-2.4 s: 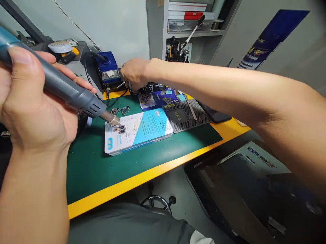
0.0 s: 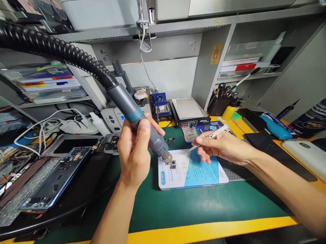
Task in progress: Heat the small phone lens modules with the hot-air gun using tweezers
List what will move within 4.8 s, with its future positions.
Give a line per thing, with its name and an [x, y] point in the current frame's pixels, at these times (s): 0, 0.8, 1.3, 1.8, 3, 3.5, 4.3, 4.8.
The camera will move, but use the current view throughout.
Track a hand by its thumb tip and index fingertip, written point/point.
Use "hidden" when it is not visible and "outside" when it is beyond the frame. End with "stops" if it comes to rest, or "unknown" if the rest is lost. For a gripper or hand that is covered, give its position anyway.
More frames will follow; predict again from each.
metal tweezers: [208, 138] [205, 152] [205, 152] [203, 152] [202, 149] [204, 150] [205, 149] [206, 147]
left hand: [146, 121]/[152, 117] [148, 121]/[155, 119] [148, 122]/[153, 119] [148, 121]/[154, 119] [151, 121]/[157, 121] [150, 120]/[157, 120] [149, 119]/[155, 120] [147, 121]/[152, 120]
right hand: [196, 138]/[195, 146] [190, 158]/[187, 159] [188, 157]/[190, 159] [187, 158]/[188, 157] [186, 155]/[190, 156] [188, 153]/[190, 155] [188, 151]/[192, 155] unknown

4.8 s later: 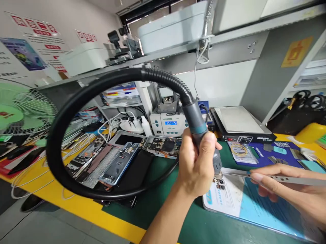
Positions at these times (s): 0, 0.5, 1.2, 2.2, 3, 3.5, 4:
gray hot-air gun: [200, 134] [207, 129] [209, 121] [216, 125] [215, 125] [214, 126] [214, 127]
metal tweezers: [278, 178] [279, 175] [284, 181] stops
left hand: [213, 136]/[212, 134] [222, 127]/[218, 128] [220, 124]/[225, 126] [229, 129]/[232, 136] [227, 128]/[229, 137] [227, 130]/[226, 138] [226, 132]/[226, 140]

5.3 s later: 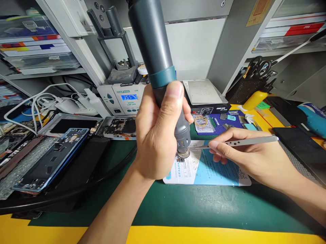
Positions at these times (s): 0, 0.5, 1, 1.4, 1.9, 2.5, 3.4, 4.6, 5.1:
gray hot-air gun: [162, 77] [158, 77] [156, 77] [153, 77] [152, 78] [154, 79] [161, 82] [160, 81] [156, 80]
left hand: [178, 80]/[192, 92] [173, 80]/[184, 95] [173, 78]/[183, 93] [170, 79]/[176, 94] [167, 78]/[175, 92] [167, 80]/[176, 94] [170, 83]/[184, 96] [170, 84]/[185, 97] [169, 81]/[180, 92]

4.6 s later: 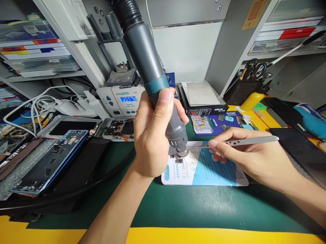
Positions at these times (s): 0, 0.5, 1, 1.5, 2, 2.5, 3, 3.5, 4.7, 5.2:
gray hot-air gun: [156, 85] [152, 84] [151, 84] [152, 83] [153, 83] [146, 81] [144, 83] [144, 83] [142, 83] [130, 77]
metal tweezers: [234, 143] [232, 146] [226, 157] [225, 158] [225, 162] [225, 154] [222, 148] [222, 148] [224, 148] [224, 146]
left hand: [165, 87]/[180, 99] [164, 85]/[176, 94] [164, 84]/[177, 98] [164, 83]/[180, 96] [165, 84]/[181, 94] [155, 80]/[170, 90] [152, 82]/[169, 91] [153, 80]/[167, 94] [151, 80]/[167, 94] [139, 74]/[156, 86]
right hand: [210, 144]/[212, 149] [208, 148]/[209, 151] [204, 159]/[203, 160] [205, 160]/[203, 161] [206, 162]/[204, 162] [203, 154]/[201, 156] [201, 154]/[200, 153] [201, 153]/[200, 153] [201, 149]/[202, 152] [204, 149]/[201, 151]

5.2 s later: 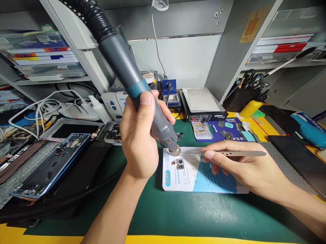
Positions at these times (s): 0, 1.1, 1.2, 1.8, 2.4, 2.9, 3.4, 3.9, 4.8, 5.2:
gray hot-air gun: [139, 90] [133, 91] [140, 90] [171, 86] [167, 95] stops
metal tweezers: [224, 153] [241, 155] [243, 156] [235, 145] [229, 151] [231, 148] [231, 146] [223, 155] [229, 150] [231, 147]
small phone lens module: [179, 164] [192, 163] stops
left hand: [148, 88]/[162, 97] [138, 89]/[157, 93] [147, 89]/[164, 95] [169, 70]/[189, 88] [163, 86]/[185, 98] [164, 86]/[187, 100] [164, 89]/[188, 102] [169, 89]/[191, 102] [167, 88]/[189, 101] [166, 89]/[191, 102]

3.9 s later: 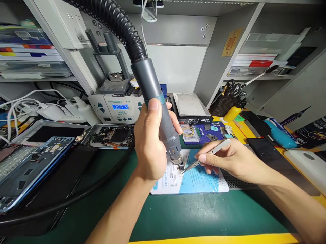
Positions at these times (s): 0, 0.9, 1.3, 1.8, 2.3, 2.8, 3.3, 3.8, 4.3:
metal tweezers: [206, 157] [211, 152] [212, 150] [212, 149] [211, 145] stops
right hand: [199, 162]/[200, 164] [204, 154]/[205, 158] [204, 150]/[208, 156] [204, 147]/[207, 154] [204, 145]/[206, 150] [205, 144]/[206, 150] [204, 143]/[206, 150] [203, 147]/[205, 154] [202, 147]/[205, 155]

